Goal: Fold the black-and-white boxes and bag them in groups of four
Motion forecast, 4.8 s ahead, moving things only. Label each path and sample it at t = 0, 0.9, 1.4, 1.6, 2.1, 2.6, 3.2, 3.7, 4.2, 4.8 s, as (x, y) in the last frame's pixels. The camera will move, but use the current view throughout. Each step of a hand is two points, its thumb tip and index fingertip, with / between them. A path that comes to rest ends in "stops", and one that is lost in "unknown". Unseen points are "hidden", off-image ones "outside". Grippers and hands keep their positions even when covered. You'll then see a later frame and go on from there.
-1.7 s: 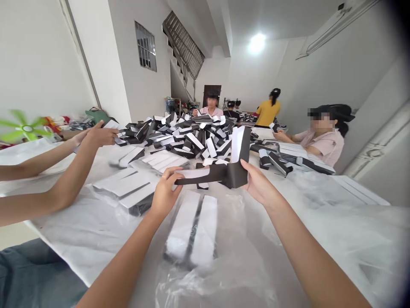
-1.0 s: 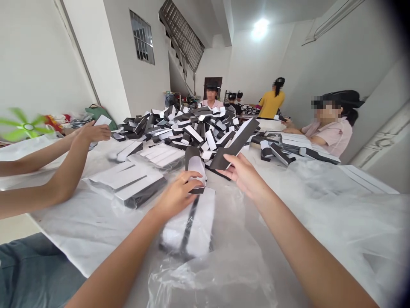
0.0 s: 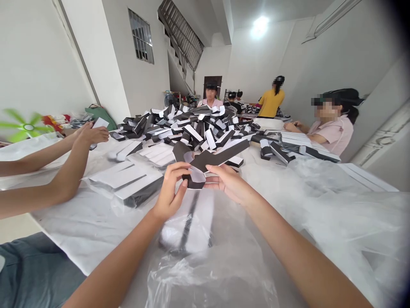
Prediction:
black-and-white folded box: (219, 156) (218, 164) (210, 161) (211, 159) (196, 158) (197, 163) (194, 156) (234, 163) (245, 258) (234, 222)
black-and-white folded box: (189, 168) (178, 150) (181, 160) (184, 160) (187, 160) (185, 166) (183, 162) hidden hidden hidden
clear plastic bag with boxes: (195, 240) (195, 240) (195, 240) (195, 240) (195, 240) (195, 240) (195, 240) (202, 240) (184, 225) (189, 228)
left hand: (187, 181)/(191, 172) (178, 167)/(179, 160) (174, 163)/(190, 164) (179, 164)/(196, 163) (190, 172)/(198, 168) (189, 174)/(195, 170) (184, 168)/(189, 165) (206, 236)/(213, 208) (202, 211)/(213, 206) (222, 209)/(236, 199)
right hand: (206, 166)/(202, 163) (195, 181)/(190, 162) (198, 181)/(198, 175) (200, 178)/(202, 176) (204, 167)/(205, 155) (203, 172)/(202, 159) (203, 177)/(206, 157) (253, 184)/(248, 172) (287, 307)/(266, 261) (243, 274)/(242, 241)

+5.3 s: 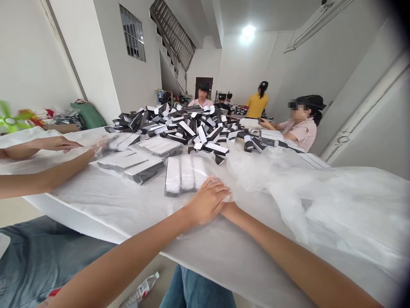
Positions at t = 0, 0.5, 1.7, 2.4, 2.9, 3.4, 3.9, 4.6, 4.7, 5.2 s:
black-and-white folded box: (200, 172) (204, 182) stops
black-and-white folded box: hidden (214, 159) (211, 151) (212, 148) (183, 155) (188, 154) (209, 129) (212, 160) (212, 160) (194, 165)
black-and-white folded box: hidden hidden (205, 156) (206, 154) (189, 177) (188, 184) (200, 181) (200, 178) (199, 178) (189, 177)
clear plastic bag with boxes: (191, 185) (189, 190) (197, 202) stops
left hand: (224, 200)/(237, 197) (215, 223)/(228, 216) (210, 195)/(216, 200) (208, 194)/(215, 199) (190, 164)/(200, 178) (191, 162)/(210, 178) (199, 169)/(212, 177) (196, 168)/(209, 171) (195, 167)/(208, 171) (186, 165)/(196, 164)
right hand: (203, 200)/(204, 192) (218, 203)/(212, 205) (212, 156)/(217, 149) (210, 160)/(216, 156) (200, 180)/(191, 165) (202, 181)/(195, 168) (221, 146)/(211, 139) (226, 158)/(215, 154) (226, 159)/(216, 156) (210, 166)/(192, 160)

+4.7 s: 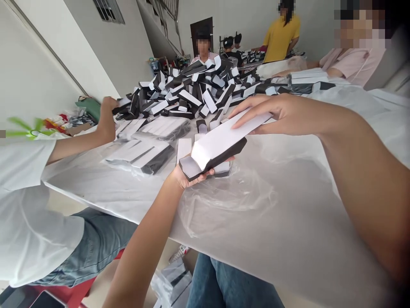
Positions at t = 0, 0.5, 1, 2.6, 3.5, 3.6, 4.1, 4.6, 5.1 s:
black-and-white folded box: (227, 135) (203, 145) (185, 127) hidden (264, 151) (269, 157) (259, 153) (251, 156) (235, 147)
black-and-white folded box: (213, 159) (201, 160) (184, 141) hidden hidden hidden hidden hidden hidden
clear plastic bag with boxes: (218, 190) (218, 190) (218, 190) (206, 171) (230, 170) (228, 170) (224, 172) (225, 175) (214, 171)
left hand: (206, 148)/(224, 149) (195, 146)/(207, 142) (180, 134)/(186, 126) (243, 160)/(243, 169) (280, 171)/(274, 184) (282, 173)/(277, 184) (281, 181)/(290, 186) (278, 183)/(289, 173) (269, 179)/(282, 170)
right hand: (247, 129)/(233, 128) (226, 143)/(200, 139) (207, 142)/(202, 121) unknown

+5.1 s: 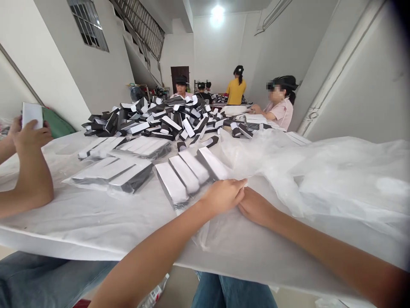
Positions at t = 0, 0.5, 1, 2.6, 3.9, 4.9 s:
clear plastic bag with boxes: (197, 186) (194, 178) (197, 180) (201, 182) (198, 176) (205, 181)
left hand: (240, 189)/(248, 182) (220, 164)/(225, 155) (209, 155)/(213, 151) (222, 209)/(212, 197) (190, 202)/(186, 189) (168, 221)/(183, 215)
right hand: (240, 199)/(233, 203) (220, 182)/(216, 171) (219, 180)/(212, 168) (246, 211)/(233, 206) (211, 199)/(202, 190) (244, 203)/(240, 206)

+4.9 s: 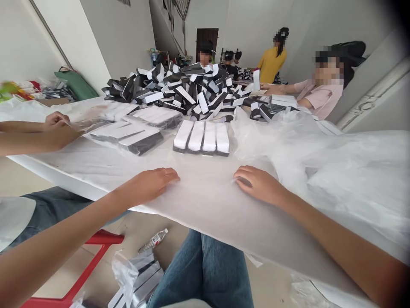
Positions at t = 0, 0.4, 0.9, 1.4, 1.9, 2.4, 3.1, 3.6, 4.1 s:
clear plastic bag with boxes: (204, 154) (204, 149) (202, 149) (201, 148) stops
left hand: (163, 183)/(179, 181) (169, 172)/(171, 174) (166, 173)/(167, 173) (176, 185)/(189, 176) (156, 182)/(170, 175) (164, 165)/(168, 167) (165, 162)/(171, 158) (174, 170)/(177, 171) (173, 163)/(171, 165)
right hand: (239, 182)/(234, 184) (240, 177)/(240, 184) (240, 174)/(237, 175) (225, 193)/(213, 184) (236, 185)/(228, 178) (241, 170)/(238, 176) (238, 167)/(237, 163) (233, 171)/(226, 168) (236, 165)/(234, 165)

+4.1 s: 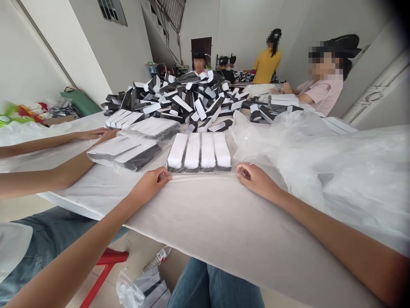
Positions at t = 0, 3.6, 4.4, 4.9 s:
empty clear plastic bag: hidden (180, 146) (182, 136) (175, 146)
left hand: (171, 177)/(169, 179) (156, 136)/(155, 147) (168, 137)/(173, 142) (158, 138)/(164, 141)
right hand: (239, 174)/(237, 174) (199, 143)/(198, 148) (198, 148)/(195, 138) (205, 153)/(200, 151)

